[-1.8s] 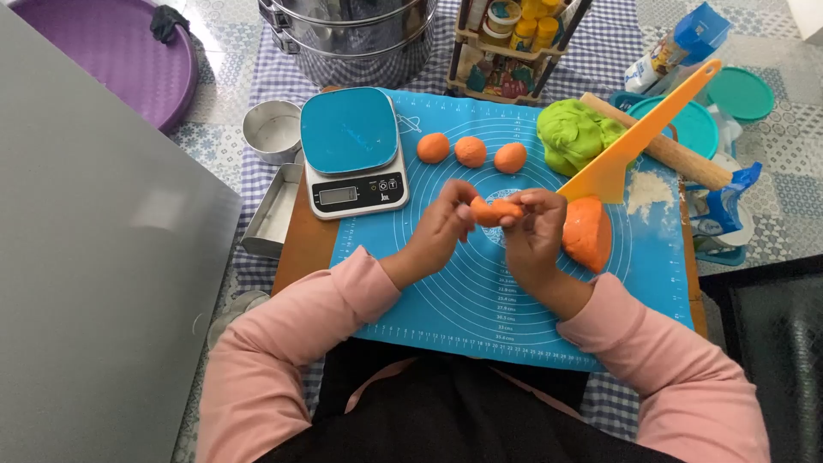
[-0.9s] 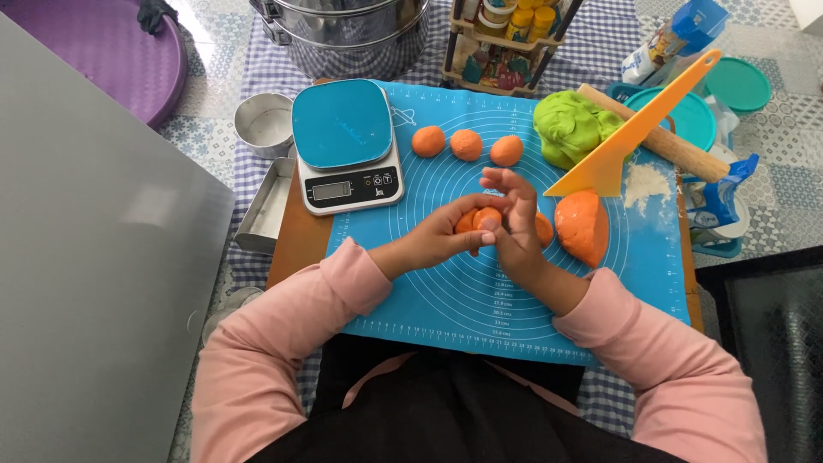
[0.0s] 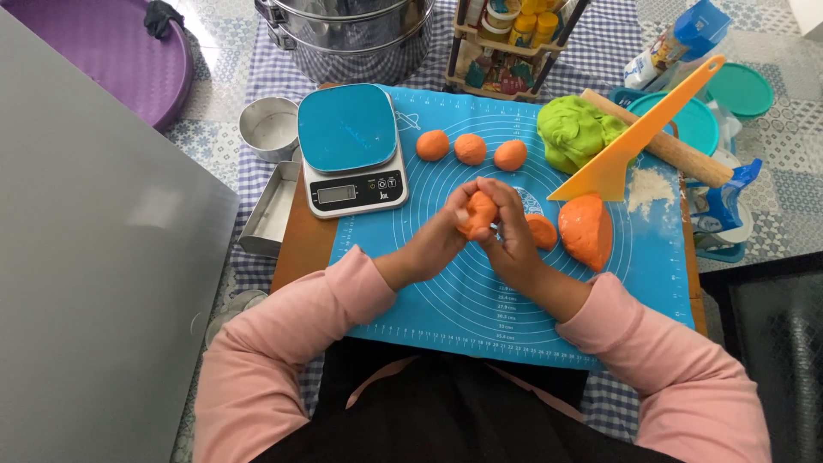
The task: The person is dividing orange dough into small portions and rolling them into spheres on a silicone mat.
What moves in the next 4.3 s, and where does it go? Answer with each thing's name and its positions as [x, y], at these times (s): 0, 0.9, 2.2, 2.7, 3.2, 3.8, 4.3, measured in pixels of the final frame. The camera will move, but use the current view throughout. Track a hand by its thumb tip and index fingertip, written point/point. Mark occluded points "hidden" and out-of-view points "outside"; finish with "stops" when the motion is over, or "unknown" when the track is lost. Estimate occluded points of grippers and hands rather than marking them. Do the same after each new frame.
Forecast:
small orange dough piece: [478, 213] [460, 204] [463, 206] [490, 205] [465, 207] [480, 213] [498, 220]
left hand: [468, 220]/[488, 184] [451, 200]/[460, 168] [440, 186]/[449, 159] [498, 239]/[472, 161] [479, 202]/[492, 201] [483, 231]/[495, 195] [499, 238]/[495, 204]
right hand: [478, 235]/[484, 184] [467, 230]/[475, 180] [454, 234]/[457, 192] [487, 232]/[513, 182] [461, 238]/[479, 190] [482, 238]/[474, 207] [512, 227]/[502, 211]

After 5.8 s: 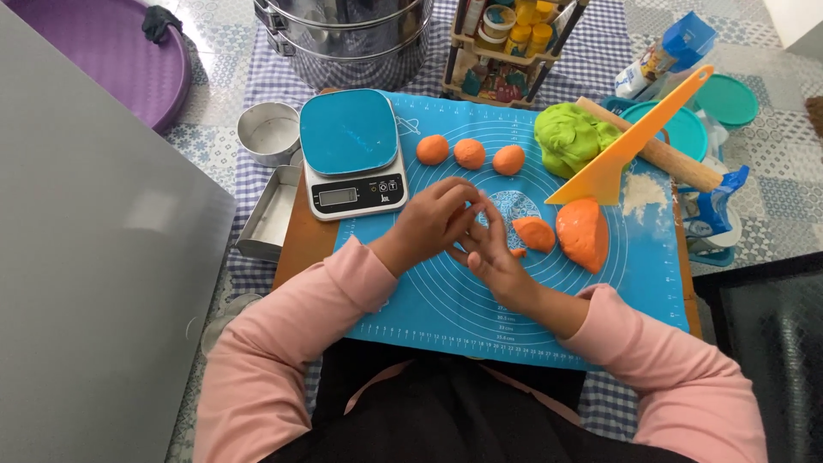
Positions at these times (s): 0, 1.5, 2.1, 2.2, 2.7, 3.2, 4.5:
small orange dough piece: hidden [443, 223] [447, 225] [447, 225] [449, 222] [459, 225] [456, 240]
left hand: [480, 207]/[480, 203] [439, 174]/[454, 201] [440, 176]/[456, 202] [441, 176]/[457, 202] [432, 174]/[455, 195] [473, 204]/[469, 213] [465, 209]/[458, 247]
right hand: [470, 256]/[483, 195] [462, 246]/[471, 248] [467, 232]/[472, 215] [468, 232]/[468, 213] [461, 234]/[454, 211] [453, 246]/[465, 229] [438, 270]/[459, 247]

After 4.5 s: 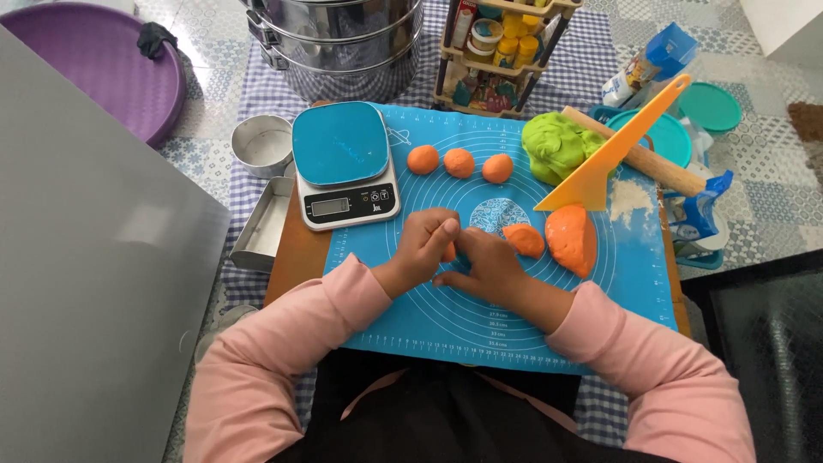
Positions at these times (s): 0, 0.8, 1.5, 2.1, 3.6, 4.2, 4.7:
small orange dough piece: [447, 247] [460, 231] [467, 225] [483, 213] [467, 219] [464, 215] [486, 219]
left hand: [456, 216]/[450, 254] [481, 226]/[475, 223] [472, 233]/[459, 177] [483, 232]/[490, 189] [480, 233]/[481, 202] [453, 209]/[472, 197] [486, 250]/[486, 188]
right hand: [431, 277]/[452, 254] [441, 252]/[441, 262] [458, 235]/[455, 202] [493, 220]/[472, 223] [482, 229]/[476, 188] [475, 242]/[494, 184] [492, 217]/[494, 178]

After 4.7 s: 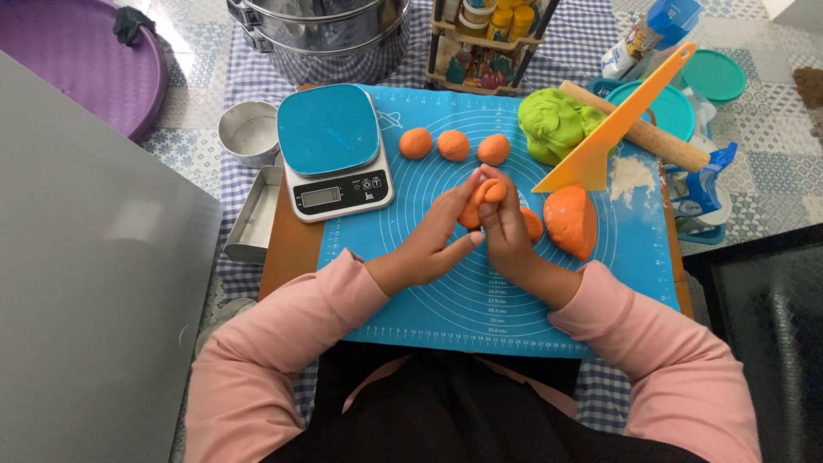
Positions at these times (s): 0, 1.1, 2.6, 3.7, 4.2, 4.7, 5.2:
small orange dough piece: [481, 203] [481, 202] [460, 208] [470, 221] [455, 209] [467, 213] [454, 208]
left hand: [481, 236]/[480, 171] [471, 220]/[469, 161] [450, 197]/[472, 186] [476, 224]/[498, 194] [452, 195]/[472, 189] [473, 212]/[495, 191] [449, 190]/[472, 188]
right hand: [487, 201]/[488, 159] [511, 206]/[495, 174] [474, 220]/[477, 192] [502, 212]/[495, 192] [465, 231]/[467, 182] [470, 224]/[471, 188] [473, 221]/[459, 186]

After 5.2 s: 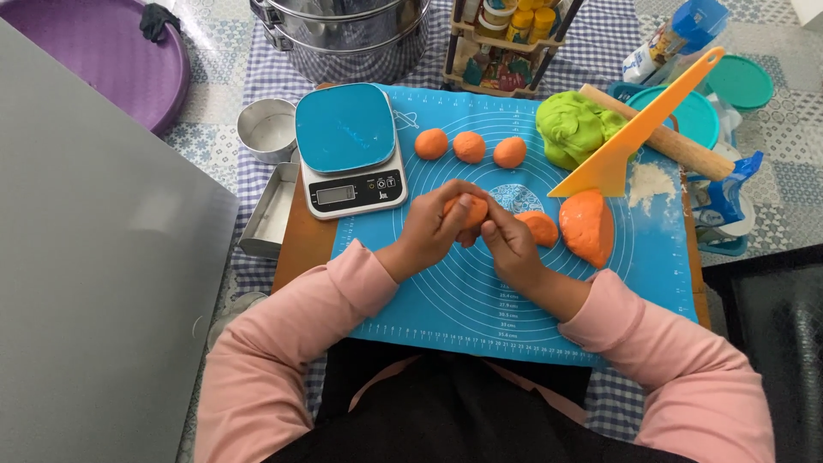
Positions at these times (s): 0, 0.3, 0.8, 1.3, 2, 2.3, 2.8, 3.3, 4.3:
small orange dough piece: [468, 211] [456, 202] [454, 203] [443, 184] [510, 228] [477, 247] [473, 212] [484, 213] [482, 222]
left hand: [464, 192]/[487, 191] [447, 185]/[472, 186] [463, 185]/[477, 186] [431, 166]/[462, 168] [490, 223]/[486, 180] [476, 204]/[493, 210] [469, 193]/[491, 186] [488, 214]/[496, 204] [493, 227]/[501, 201]
right hand: [486, 224]/[473, 188] [476, 225]/[474, 184] [476, 224]/[472, 185] [475, 223]/[482, 178] [543, 226]/[513, 222] [498, 216]/[489, 192] [476, 227]/[474, 185] [505, 217]/[475, 190] [493, 209]/[481, 207]

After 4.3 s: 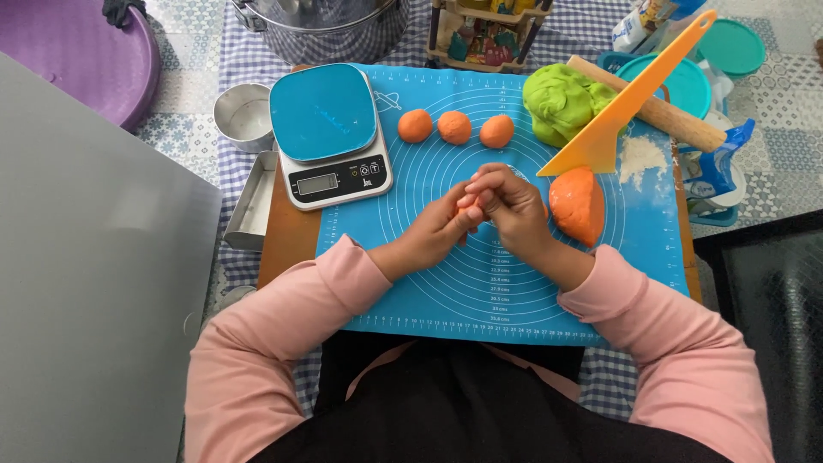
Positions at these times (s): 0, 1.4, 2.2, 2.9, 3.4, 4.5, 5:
small orange dough piece: [471, 205] [470, 226] [465, 212] [446, 205] [459, 207] [478, 243] [477, 220]
left hand: [482, 209]/[489, 181] [481, 212]/[499, 216] [478, 209]/[493, 201] [458, 179]/[467, 198] [416, 176]/[468, 164] [435, 173]/[480, 178] [462, 196]/[487, 224]
right hand: [481, 190]/[468, 189] [503, 206]/[453, 174] [502, 208]/[478, 155] [485, 216]/[460, 166] [445, 235]/[445, 186] [448, 238]/[463, 254] [470, 251]/[473, 223]

